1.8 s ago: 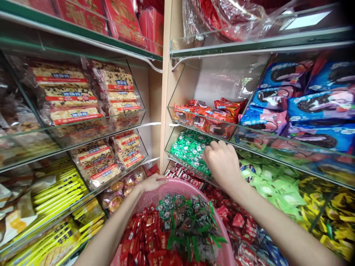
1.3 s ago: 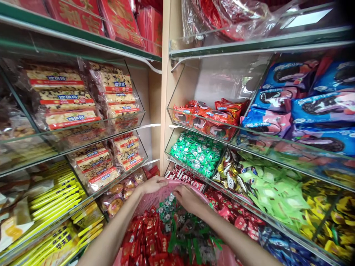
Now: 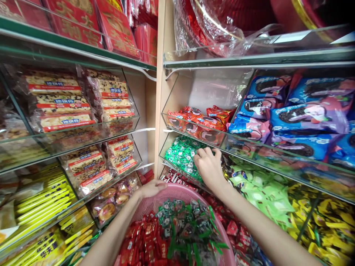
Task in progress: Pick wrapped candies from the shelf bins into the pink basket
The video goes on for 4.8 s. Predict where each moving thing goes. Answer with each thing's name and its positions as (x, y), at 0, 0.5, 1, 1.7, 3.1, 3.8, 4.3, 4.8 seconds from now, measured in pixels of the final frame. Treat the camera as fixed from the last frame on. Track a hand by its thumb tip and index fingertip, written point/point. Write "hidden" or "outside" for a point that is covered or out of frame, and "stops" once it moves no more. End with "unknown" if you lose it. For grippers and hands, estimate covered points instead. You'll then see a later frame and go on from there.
pink plastic basket: (173, 232) (175, 235) (171, 233) (172, 226) stops
green wrapped candy: hidden hidden hidden hidden hidden (185, 165) (178, 172) (165, 200)
right hand: (197, 159)/(197, 162) (173, 195)/(175, 200) (169, 200)/(170, 200) (194, 163)/(193, 167) (164, 199)/(161, 196) (186, 167)/(186, 169) (182, 166)/(182, 171) (168, 193)/(167, 195)

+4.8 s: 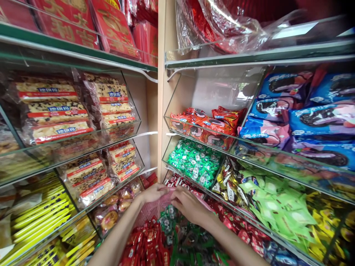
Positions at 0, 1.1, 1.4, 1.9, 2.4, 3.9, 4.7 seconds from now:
green wrapped candy: hidden hidden hidden hidden (172, 156) (166, 178) hidden
right hand: (173, 201)/(172, 204) (175, 162)/(175, 161) (173, 162)/(173, 163) (171, 202)/(170, 201) (172, 157)/(174, 158) (173, 174)/(174, 180) (177, 164)/(177, 166)

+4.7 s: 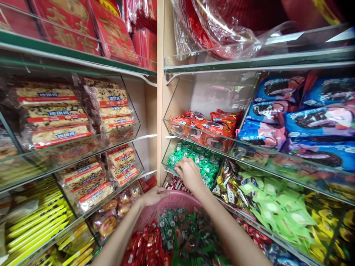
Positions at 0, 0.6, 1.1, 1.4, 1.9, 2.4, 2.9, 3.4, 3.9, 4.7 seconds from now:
green wrapped candy: hidden hidden (185, 169) (166, 205) hidden hidden hidden hidden hidden hidden
green wrapped candy: hidden hidden hidden hidden hidden hidden (189, 166) (167, 202) hidden hidden
right hand: (177, 166)/(177, 169) (177, 167)/(178, 172) (181, 167)/(180, 172) (173, 202)/(172, 208) (174, 197)/(172, 197) (188, 168)/(187, 171) (189, 166)/(189, 170) (171, 196)/(171, 201) (171, 201)/(168, 204) (188, 167)/(187, 172)

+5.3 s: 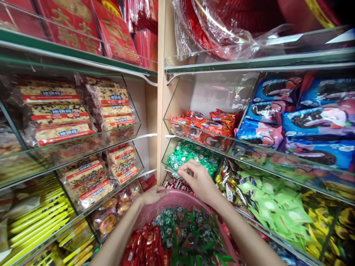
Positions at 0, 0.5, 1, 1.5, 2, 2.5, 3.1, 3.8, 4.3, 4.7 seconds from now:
green wrapped candy: hidden hidden hidden (190, 170) (188, 169) (169, 199) (169, 210) hidden hidden hidden
right hand: (181, 172)/(179, 177) (171, 207)/(171, 210) (183, 169)/(184, 170) (187, 169)/(190, 168) (186, 168)/(189, 166) (169, 202)/(168, 195) (168, 214)/(170, 210) (183, 176)/(184, 179) (194, 168)/(194, 173) (196, 170)/(194, 174)

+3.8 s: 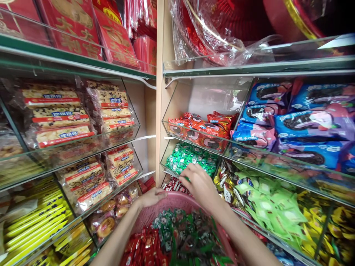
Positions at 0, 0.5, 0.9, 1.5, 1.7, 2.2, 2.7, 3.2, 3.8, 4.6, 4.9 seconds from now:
green wrapped candy: hidden hidden hidden hidden hidden hidden hidden hidden (182, 166) (171, 206) (175, 211)
right hand: (182, 177)/(182, 180) (193, 170)/(192, 175) (195, 171)/(193, 175) (198, 177)/(193, 181) (198, 177)/(194, 182) (184, 183)/(184, 180) (172, 215)/(169, 205) (182, 171)/(183, 171) (182, 168)/(184, 168) (174, 199)/(175, 207) (178, 202)/(178, 209)

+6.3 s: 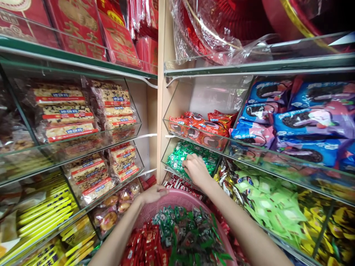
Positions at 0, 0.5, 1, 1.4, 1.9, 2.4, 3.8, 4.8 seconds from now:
pink plastic basket: (177, 235) (176, 238) (176, 239) (177, 241) (176, 248) (179, 246) (178, 240) (177, 238)
left hand: (170, 192)/(166, 198) (170, 191)/(168, 197) (170, 192)/(168, 198) (172, 193)/(170, 199) (173, 196)/(170, 203) (174, 196)/(173, 202) (173, 193)/(171, 199) (172, 192)/(171, 198)
right hand: (186, 166)/(185, 169) (179, 177)/(177, 180) (171, 203)/(170, 200) (172, 192)/(174, 188) (173, 198)/(176, 195) (174, 198)/(176, 196) (198, 168)/(196, 169) (176, 190)/(174, 192)

